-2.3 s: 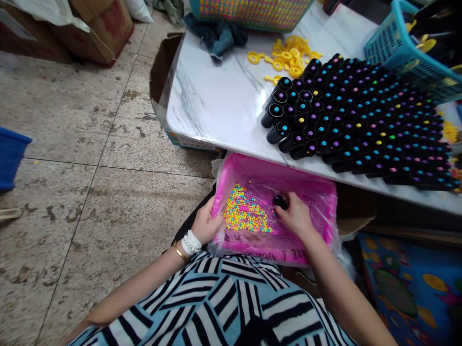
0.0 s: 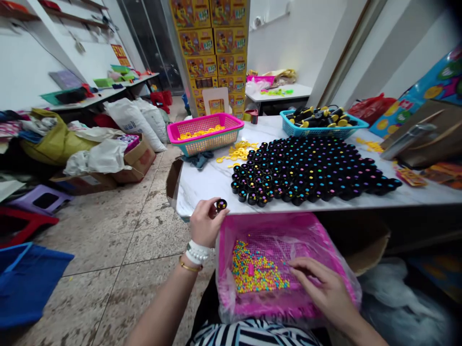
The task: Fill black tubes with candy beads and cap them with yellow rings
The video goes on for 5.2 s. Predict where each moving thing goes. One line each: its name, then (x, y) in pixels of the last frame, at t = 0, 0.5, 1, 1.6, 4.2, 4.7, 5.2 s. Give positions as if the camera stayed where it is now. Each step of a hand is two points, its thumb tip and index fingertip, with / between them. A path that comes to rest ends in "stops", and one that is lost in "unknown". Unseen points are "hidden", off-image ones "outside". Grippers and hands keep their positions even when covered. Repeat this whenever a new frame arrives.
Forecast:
plastic-lined pink basket of candy beads: (283, 266) (273, 265) (273, 255) (389, 266) (310, 217) stops
black candy tube: (220, 206) (232, 190) stops
left hand: (226, 209)/(221, 200) (225, 216)/(219, 202) (240, 257)/(235, 254) (352, 284)/(342, 276) unknown
right hand: (295, 272)/(290, 266) (337, 270)/(343, 259) (354, 284)/(344, 271) (429, 321)/(425, 316) unknown

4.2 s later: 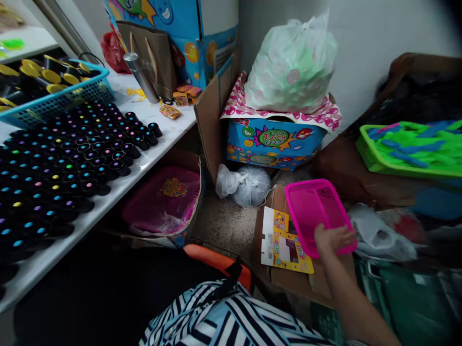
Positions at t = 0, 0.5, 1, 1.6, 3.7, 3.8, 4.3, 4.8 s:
empty pink mesh basket: (319, 215) hidden hidden (189, 235) (122, 294) stops

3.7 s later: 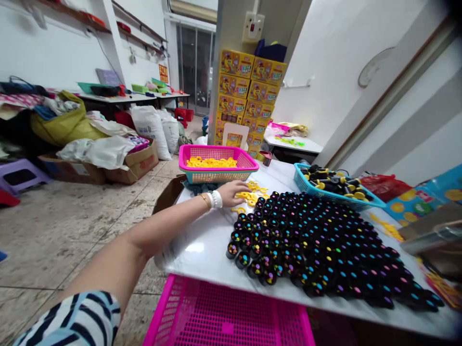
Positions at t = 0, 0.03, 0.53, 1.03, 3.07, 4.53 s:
stacked pink and teal baskets of yellow rings: (217, 163) (217, 163) (217, 163) (217, 163) (217, 163) (264, 169)
pile of yellow rings: (250, 195) (251, 196) (249, 194) (247, 195) (226, 208) (221, 212)
left hand: (245, 200)/(251, 193) (246, 200)/(253, 193) (246, 206)/(249, 199) (250, 207)/(252, 204) (226, 217)/(232, 210) (219, 209)/(219, 210)

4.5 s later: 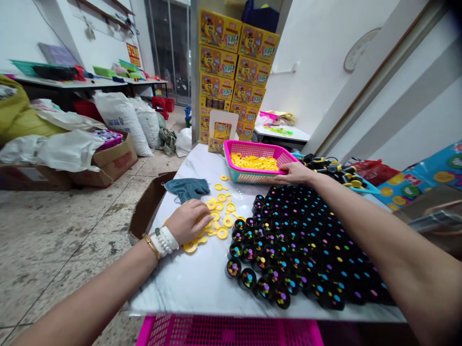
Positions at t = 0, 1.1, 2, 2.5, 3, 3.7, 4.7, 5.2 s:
stacked pink and teal baskets of yellow rings: (260, 162) (265, 164) (265, 168) (271, 168) stops
pile of yellow rings: (214, 219) (209, 228) (206, 236) (203, 231) stops
black candy tube: (233, 268) (233, 268) (233, 268) (233, 268) (233, 268) (229, 283) (199, 301) (205, 303)
yellow ring cap: hidden hidden hidden (184, 261) outside outside (215, 291) (217, 290)
left hand: (212, 216)/(211, 217) (230, 204)/(229, 202) (216, 219)/(222, 213) (194, 305)/(192, 269) outside (231, 298)/(229, 281) (203, 312)/(201, 296) (201, 300)/(203, 302)
right hand: (276, 178)/(283, 179) (277, 177)/(278, 175) (284, 182)/(284, 174) outside outside outside (202, 294)/(211, 298) (198, 296)/(210, 301)

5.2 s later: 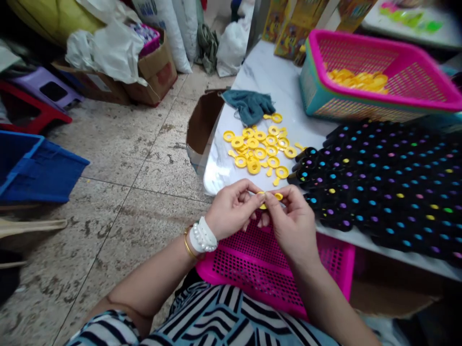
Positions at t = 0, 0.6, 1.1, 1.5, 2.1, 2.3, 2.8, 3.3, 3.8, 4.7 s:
black candy tube: (258, 203) (254, 204) (252, 198) (247, 221) (259, 258) stops
black candy tube: (302, 198) (302, 198) (302, 198) (302, 198) (302, 198) (300, 199) (245, 188) (253, 194) stops
yellow ring cap: (265, 199) (258, 199) (258, 193) (250, 217) (262, 267) stops
yellow ring cap: hidden hidden hidden (288, 175) (288, 175) (288, 175) (285, 173) (267, 225) (257, 195) (256, 190)
left hand: (265, 198)/(264, 200) (263, 208)/(267, 196) (261, 205)/(258, 204) (262, 232)/(258, 227) (306, 235)/(292, 207) (314, 212)/(305, 193) (249, 196)/(249, 184) (259, 203)/(256, 189) (254, 201)/(256, 193) (260, 197)/(257, 194)
right hand: (265, 194)/(271, 201) (261, 197)/(267, 196) (260, 201)/(262, 196) (268, 236)/(268, 211) (303, 269)/(292, 260) (295, 266)/(287, 258) (259, 201)/(269, 179) (267, 222)/(265, 221) (260, 185)/(269, 191) (258, 184)/(265, 190)

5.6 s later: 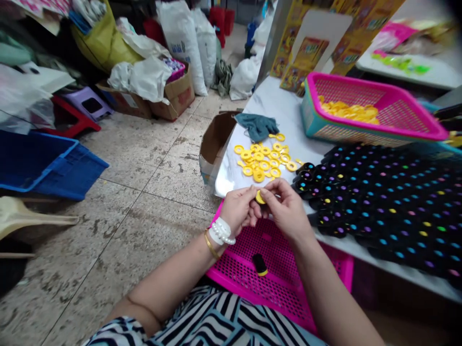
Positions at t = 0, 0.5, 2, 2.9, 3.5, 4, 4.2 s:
black candy tube: (257, 200) (259, 253) hidden (288, 271) stops
black candy tube: hidden (317, 221) (299, 216) (274, 205) stops
yellow ring cap: (261, 197) (260, 248) hidden (292, 276) stops
yellow ring cap: hidden hidden (296, 264) (280, 205) stops
left hand: (257, 186)/(266, 197) (267, 248)/(272, 251) (296, 220)/(301, 210) (282, 213)/(283, 208) (278, 215)/(283, 208) (278, 214)/(280, 214) (278, 216)/(282, 215)
right hand: (260, 189)/(266, 193) (270, 245)/(266, 248) (300, 264)/(300, 261) (284, 202)/(285, 205) (285, 204)/(287, 208) stops

